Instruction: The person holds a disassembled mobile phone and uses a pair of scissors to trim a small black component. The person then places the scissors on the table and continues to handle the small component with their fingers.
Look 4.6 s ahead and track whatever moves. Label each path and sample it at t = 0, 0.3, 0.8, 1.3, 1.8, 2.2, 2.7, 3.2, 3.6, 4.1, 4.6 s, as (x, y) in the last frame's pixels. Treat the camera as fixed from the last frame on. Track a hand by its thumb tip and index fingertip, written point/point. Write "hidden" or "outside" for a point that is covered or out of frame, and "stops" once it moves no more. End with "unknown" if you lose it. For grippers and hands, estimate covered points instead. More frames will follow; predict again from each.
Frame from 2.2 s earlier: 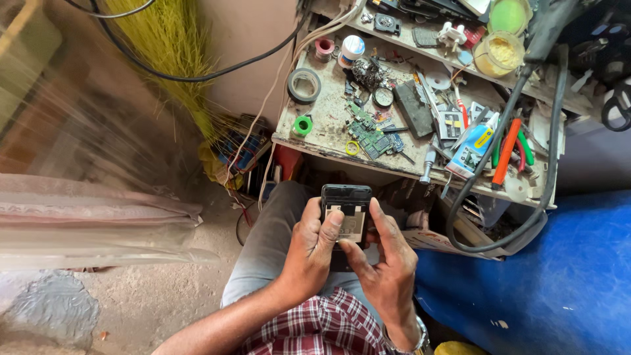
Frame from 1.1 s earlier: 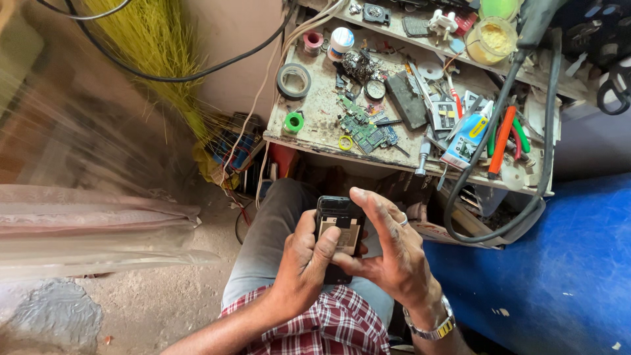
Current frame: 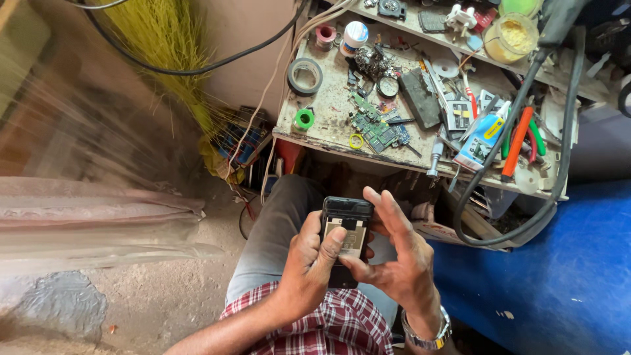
black mobile phone with exposed battery: (344, 240) (344, 240) (336, 236) (332, 227) (332, 225) (335, 225) (330, 221) (323, 217) (332, 221) stops
left hand: (340, 229)/(347, 225) (340, 232)/(344, 228) (328, 220)/(341, 214) (323, 206)/(335, 207) (327, 213)/(334, 211) (330, 214)/(335, 211) (324, 207)/(332, 205) (316, 195)/(326, 193) (329, 208)/(333, 205) stops
right hand: (341, 258)/(388, 191) (340, 264)/(387, 195) (352, 264)/(393, 195) (360, 258)/(371, 222) (343, 238)/(354, 214) (345, 236)/(359, 215) (343, 242)/(361, 210) (357, 243)/(360, 236) (344, 236)/(340, 235) (346, 238)/(341, 240) (346, 240)/(341, 242)

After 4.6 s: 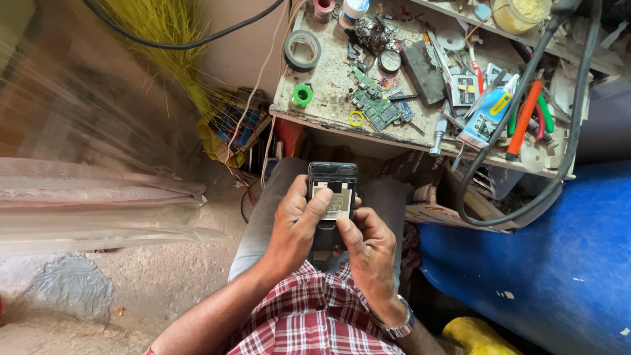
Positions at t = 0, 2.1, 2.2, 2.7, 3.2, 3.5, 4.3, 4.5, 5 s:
black mobile phone with exposed battery: (331, 204) (339, 213) (355, 221) (361, 214) (342, 209) (321, 219) (315, 227) (322, 227) (366, 220)
left hand: (324, 192)/(331, 189) (326, 244)/(336, 228) (332, 253)/(348, 237) (335, 219)/(338, 192) (329, 211)/(334, 204) (305, 214)/(321, 201) (311, 220)/(314, 211) (317, 219)/(319, 207) (349, 227)/(366, 211)

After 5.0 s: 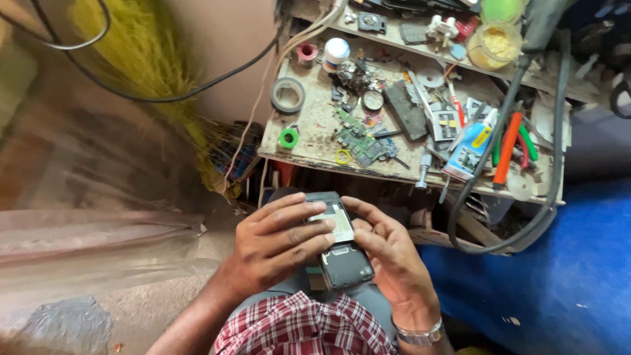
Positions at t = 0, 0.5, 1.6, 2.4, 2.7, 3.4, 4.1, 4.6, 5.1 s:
black mobile phone with exposed battery: (336, 240) (342, 226) (329, 218) (333, 222) (333, 224) (332, 223) (326, 222) (333, 222) (323, 219)
small thin black component: (388, 134) (388, 134) (394, 143) (332, 240) (331, 243) (327, 245) (332, 241) (340, 238) (331, 235)
left hand: (316, 249)/(329, 234) (316, 227)/(314, 179) (323, 213)/(317, 174) (328, 221)/(320, 174) (327, 221)/(319, 176) (327, 222)/(319, 176) (322, 221)/(307, 177) (328, 225)/(312, 178) (320, 220)/(304, 177)
right hand: (360, 231)/(345, 203) (360, 228)/(362, 188) (400, 150)/(403, 143) (355, 239)/(353, 227) (354, 240)/(352, 228) (350, 240)/(347, 231) (354, 239)/(357, 210) (353, 236)/(345, 223) (341, 235)/(347, 216)

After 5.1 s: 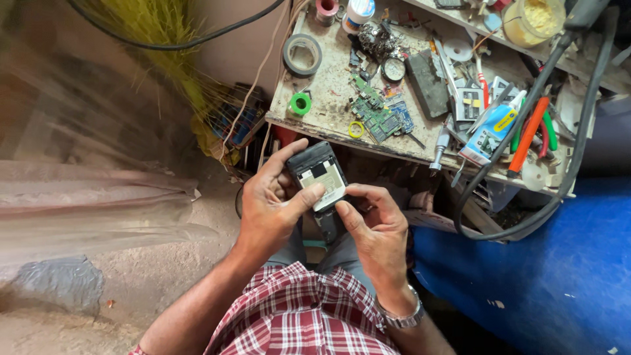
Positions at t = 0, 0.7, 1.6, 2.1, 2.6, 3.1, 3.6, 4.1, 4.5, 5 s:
black mobile phone with exposed battery: (323, 189) (323, 195) (323, 198) (324, 198) (326, 184) (325, 182) (327, 183) (329, 183) (334, 190) (340, 193)
small thin black component: (332, 206) (331, 212) (331, 215) (336, 214) (356, 204) (355, 198) (355, 198) (353, 204) (346, 206) (343, 212)
left hand: (320, 190)/(306, 143) (319, 194)/(307, 147) (317, 196)/(308, 150) (319, 197)/(311, 152) (321, 185)/(302, 141) (322, 185)/(300, 140) (322, 183)/(301, 140) (323, 180)/(306, 140) (327, 186)/(316, 144) (333, 192)/(327, 148)
right hand: (339, 207)/(348, 188) (341, 214)/(343, 201) (346, 211)/(347, 206) (351, 215)/(355, 207) (362, 215)/(368, 208) (359, 214)/(367, 207) (366, 212)/(367, 206) (365, 215)/(366, 207) (359, 207)/(363, 198) (353, 208)/(357, 199)

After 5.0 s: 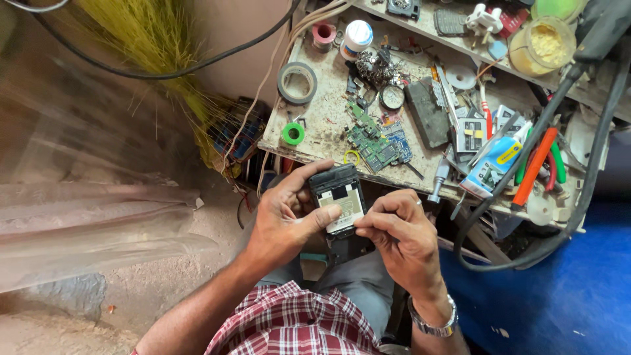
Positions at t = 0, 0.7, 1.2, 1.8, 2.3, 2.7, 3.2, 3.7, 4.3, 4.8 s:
black mobile phone with exposed battery: (342, 212) (343, 210) (343, 211) (342, 208) (342, 207) (340, 207) (344, 208) (363, 192) (387, 174) (398, 150)
small thin black component: (345, 233) (342, 233) (344, 233) (344, 230) (341, 228) (365, 219) (347, 227) (391, 207) (435, 197) (419, 202)
left hand: (335, 211)/(329, 165) (337, 214)/(337, 168) (337, 214)/(338, 171) (337, 208)/(336, 165) (336, 208)/(335, 166) (334, 204)/(334, 163) (339, 205)/(338, 164) (356, 193)/(354, 147) (380, 163)/(365, 128) (412, 196)/(413, 184)
right hand: (355, 229)/(359, 220) (353, 232)/(356, 221) (355, 234)/(360, 224) (354, 229)/(358, 221) (355, 228)/(354, 217) (367, 220)/(369, 211) (365, 227)/(362, 218) (402, 213)/(411, 207) (442, 211)/(444, 198) (415, 213)/(434, 196)

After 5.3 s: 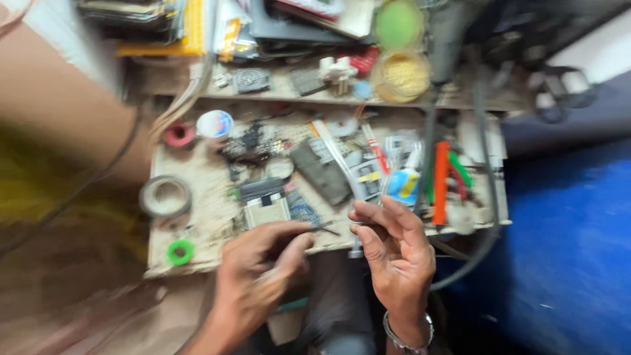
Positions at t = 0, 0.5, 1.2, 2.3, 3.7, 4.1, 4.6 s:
small thin black component: (304, 234) (282, 234) (277, 257) (271, 275) (272, 284) (267, 284) (277, 293)
large black-handled scissors: (560, 87) (545, 79) (470, 208) (322, 317) (309, 324) (306, 331) (309, 326)
left hand: (301, 243)/(302, 231) (279, 251)/(287, 233) (272, 262)/(279, 255) (262, 277)/(262, 256) (262, 287)/(263, 269) (257, 289)/(255, 273) (265, 295)/(265, 277)
right hand: (368, 228)/(389, 196) (547, 84)/(568, 85) (485, 266)/(451, 237) outside/(323, 309) outside/(322, 314) outside/(318, 319) outside/(317, 313)

